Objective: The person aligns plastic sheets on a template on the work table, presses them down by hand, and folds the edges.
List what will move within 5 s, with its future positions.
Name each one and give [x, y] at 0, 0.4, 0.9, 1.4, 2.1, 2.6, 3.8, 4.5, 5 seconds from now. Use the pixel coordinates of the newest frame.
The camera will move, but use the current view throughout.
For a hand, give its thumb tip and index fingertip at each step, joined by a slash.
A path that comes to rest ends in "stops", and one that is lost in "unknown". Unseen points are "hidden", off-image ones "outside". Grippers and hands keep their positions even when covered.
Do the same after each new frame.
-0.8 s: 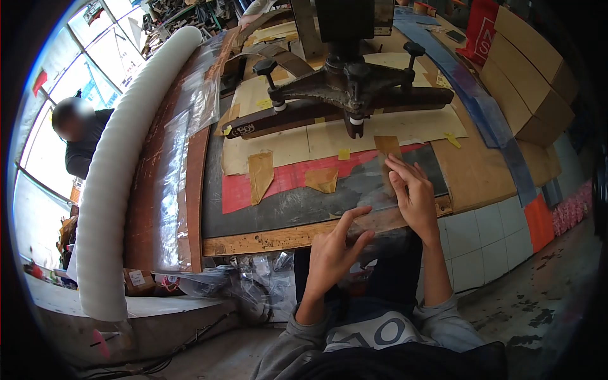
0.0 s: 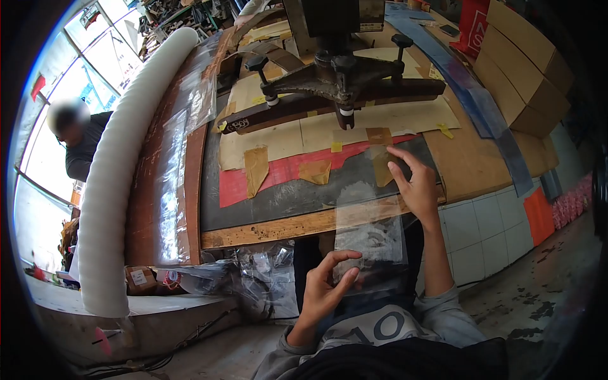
clear plastic sheet: [370, 233] [367, 233] [375, 263] [365, 256] [373, 226] [372, 219] [373, 205] [375, 192] [374, 192]
left hand: [358, 270]/[353, 252] [356, 261]/[337, 233] [363, 289]/[360, 274] [347, 260]/[344, 245] [363, 271]/[356, 253] [367, 269]/[355, 248] [365, 267]/[345, 227] [367, 246]/[349, 212] [361, 240]/[346, 208]
right hand: [391, 162]/[391, 148] [386, 172]/[383, 159] [391, 254]/[375, 241] [398, 295]/[376, 244] [377, 162]/[377, 180] [380, 175]/[384, 163] [374, 142]/[372, 137] [367, 134]/[365, 126] [369, 132]/[365, 122]

